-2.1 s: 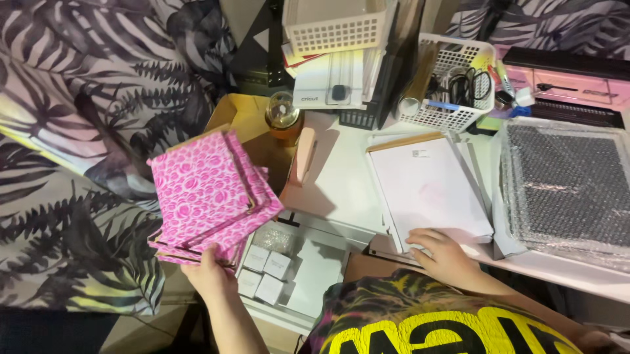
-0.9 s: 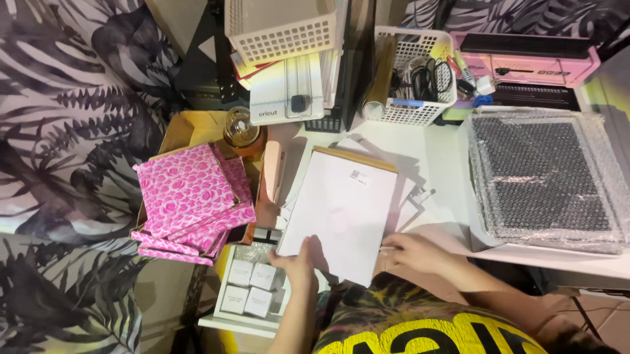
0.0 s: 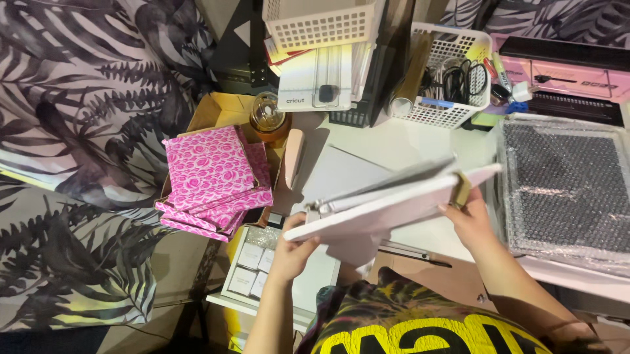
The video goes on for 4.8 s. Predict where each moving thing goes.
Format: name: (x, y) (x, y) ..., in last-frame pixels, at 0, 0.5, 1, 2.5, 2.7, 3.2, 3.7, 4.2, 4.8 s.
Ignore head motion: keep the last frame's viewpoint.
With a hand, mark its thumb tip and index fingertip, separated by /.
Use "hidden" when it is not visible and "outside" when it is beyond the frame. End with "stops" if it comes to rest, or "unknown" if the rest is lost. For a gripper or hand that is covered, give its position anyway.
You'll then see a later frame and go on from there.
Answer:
white mailer box with pink smudge: (384, 211) (427, 246) (343, 215) (379, 202) (379, 202) (392, 191) stops
plain white mailer box: (379, 187) (422, 221) hidden hidden hidden hidden hidden hidden hidden
bubble-wrapped black panel: (569, 191) (569, 191) (569, 191) (569, 191) (569, 191) (569, 191) (566, 184) (568, 194) (545, 227)
left hand: (318, 244)/(307, 223) (360, 284)/(354, 252) (317, 256)/(306, 251) (417, 260)/(409, 229) (415, 272)/(408, 228) (455, 269)/(461, 244) (502, 230)/(487, 215) (508, 226)/(490, 220) (459, 252)/(476, 239)
right hand: (441, 214)/(459, 182) (464, 197)/(455, 186) (372, 186)/(386, 162) (438, 224)/(439, 250) (432, 232)/(433, 254) (520, 267)/(516, 263) (611, 270)/outside outside (586, 333)/(555, 302)

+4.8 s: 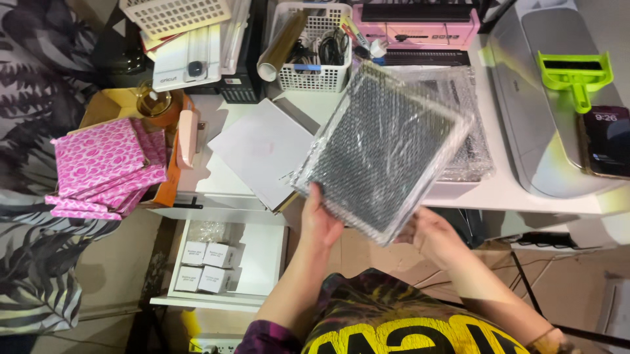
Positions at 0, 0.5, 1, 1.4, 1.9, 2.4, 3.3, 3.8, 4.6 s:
bubble-wrapped black panel: (381, 150) (361, 247) (348, 248) (355, 241) (353, 242) (345, 226) (319, 210) (308, 199) (285, 198)
left hand: (312, 182)/(334, 173) (294, 225)/(300, 225) (274, 206)/(275, 200) (293, 215)/(268, 191) (279, 213)/(260, 188) (270, 215)/(239, 194) (265, 206)/(268, 214) (264, 213)/(269, 217) (250, 216)/(257, 219)
right hand: (414, 226)/(397, 210) (430, 203)/(400, 217) (401, 255)/(394, 243) (403, 258)/(404, 276) (393, 265)/(387, 263) (378, 248)/(374, 242) (346, 248)/(347, 279) (321, 223)/(319, 234) (300, 207)/(297, 196)

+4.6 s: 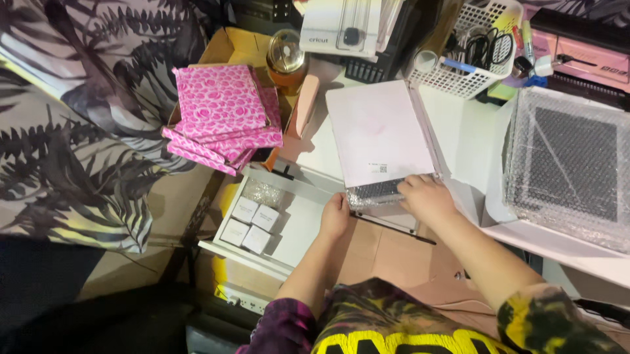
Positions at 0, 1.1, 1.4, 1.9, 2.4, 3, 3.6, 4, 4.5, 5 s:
white mailer box with pink smudge: (380, 134) (371, 132) (378, 135) (382, 147) (385, 145) (377, 158) (379, 158) (384, 155) (393, 154) (395, 148)
bubble-wrapped black panel: (384, 193) (364, 185) (374, 187) (368, 197) hidden hidden hidden hidden hidden hidden
left hand: (347, 202)/(350, 205) (344, 200)/(344, 203) (366, 201)/(363, 205) (378, 205)/(374, 200) (385, 211)/(382, 199) (374, 218)/(372, 218) (347, 227)/(340, 215) (353, 224)/(347, 221) (378, 222)/(379, 201) (387, 218)/(386, 201)
right hand: (403, 209)/(404, 196) (388, 189)/(381, 175) (403, 190)/(398, 181) (398, 204)/(401, 204) (411, 197)/(406, 189) (429, 211)/(432, 197) (419, 224)/(421, 208) (423, 206)/(444, 207) (420, 214)/(428, 213) (412, 207)/(421, 206)

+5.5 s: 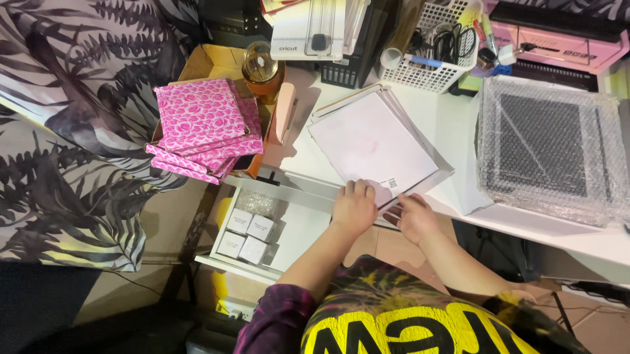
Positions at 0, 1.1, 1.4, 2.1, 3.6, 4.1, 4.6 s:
white mailer box with pink smudge: (373, 148) (373, 147) (372, 147) (371, 149) (363, 155) (360, 149) (359, 150)
left hand: (375, 213)/(369, 196) (392, 207)/(383, 184) (391, 208)/(382, 183) (382, 216)/(377, 185) (370, 224)/(360, 191) (370, 219)/(358, 186) (370, 214)/(362, 187)
right hand: (398, 199)/(406, 202) (413, 186)/(418, 188) (418, 187)/(425, 187) (388, 204)/(400, 195) (395, 214)/(391, 208) (387, 206)/(392, 208) (391, 201)/(394, 188)

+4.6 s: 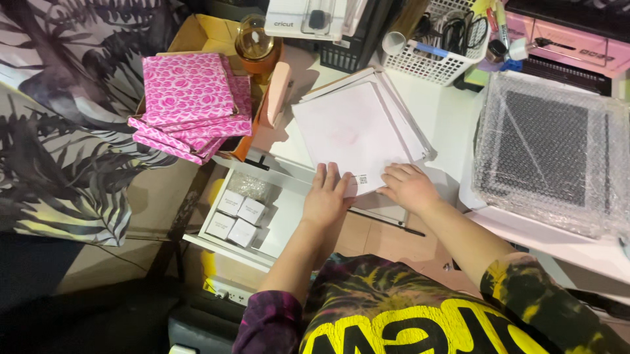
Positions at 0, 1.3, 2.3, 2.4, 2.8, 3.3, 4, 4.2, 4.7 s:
white mailer box with pink smudge: (351, 139) (337, 179) (286, 214) (287, 208) (303, 165) (323, 136) (321, 129) (324, 130) (330, 123)
plain white mailer box: hidden (373, 122) (403, 145) (401, 146) (403, 146) (419, 136) stops
left hand: (356, 205)/(351, 177) (317, 229)/(316, 209) (263, 270)/(270, 245) (262, 258)/(270, 237) (270, 199)/(273, 182) (288, 162)/(293, 147) (320, 180)/(316, 152) (328, 193)/(339, 171) (335, 193)/(340, 166)
right hand: (380, 194)/(384, 181) (403, 204)/(402, 199) (391, 188)/(385, 185) (392, 187)/(380, 187) (385, 198)/(384, 198) (353, 211)/(342, 219) (365, 233)/(370, 227) (381, 226)/(383, 221) (449, 225)/(454, 218)

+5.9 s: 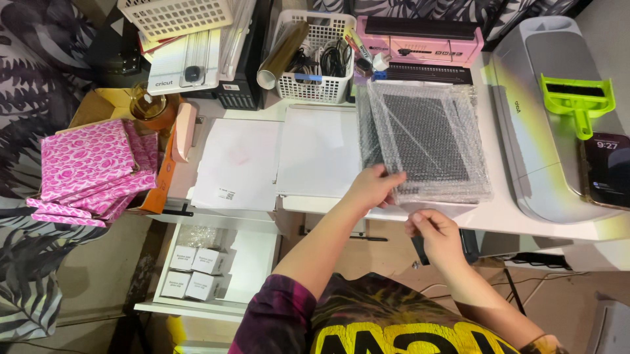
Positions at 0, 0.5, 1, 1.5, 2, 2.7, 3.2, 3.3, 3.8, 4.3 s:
plain white mailer box: (319, 151) (319, 151) (319, 151) (321, 153) (312, 147) (233, 194) (241, 183) (241, 183) (244, 162) (252, 167)
bubble-wrapped black panel with diagonal crease: (427, 141) (431, 138) (425, 164) (428, 180) (422, 203) (391, 187) (422, 245) (422, 248) (381, 224) (332, 247)
left hand: (407, 180)/(396, 185) (406, 168)/(401, 176) (399, 223)/(387, 218) (304, 190)/(278, 179) (283, 170)/(277, 164) (192, 170)/(208, 159) (296, 242)/(279, 200) (283, 235)/(278, 206) (262, 224)/(270, 211) (264, 226)/(240, 204)
right hand: (415, 220)/(412, 222) (449, 205)/(416, 212) (429, 202)/(426, 198) (418, 237)/(419, 220) (408, 263)/(402, 250) (391, 251)/(381, 247) (415, 320)/(413, 297) (417, 318)/(416, 295) (389, 284)/(384, 276) (364, 279)/(363, 283)

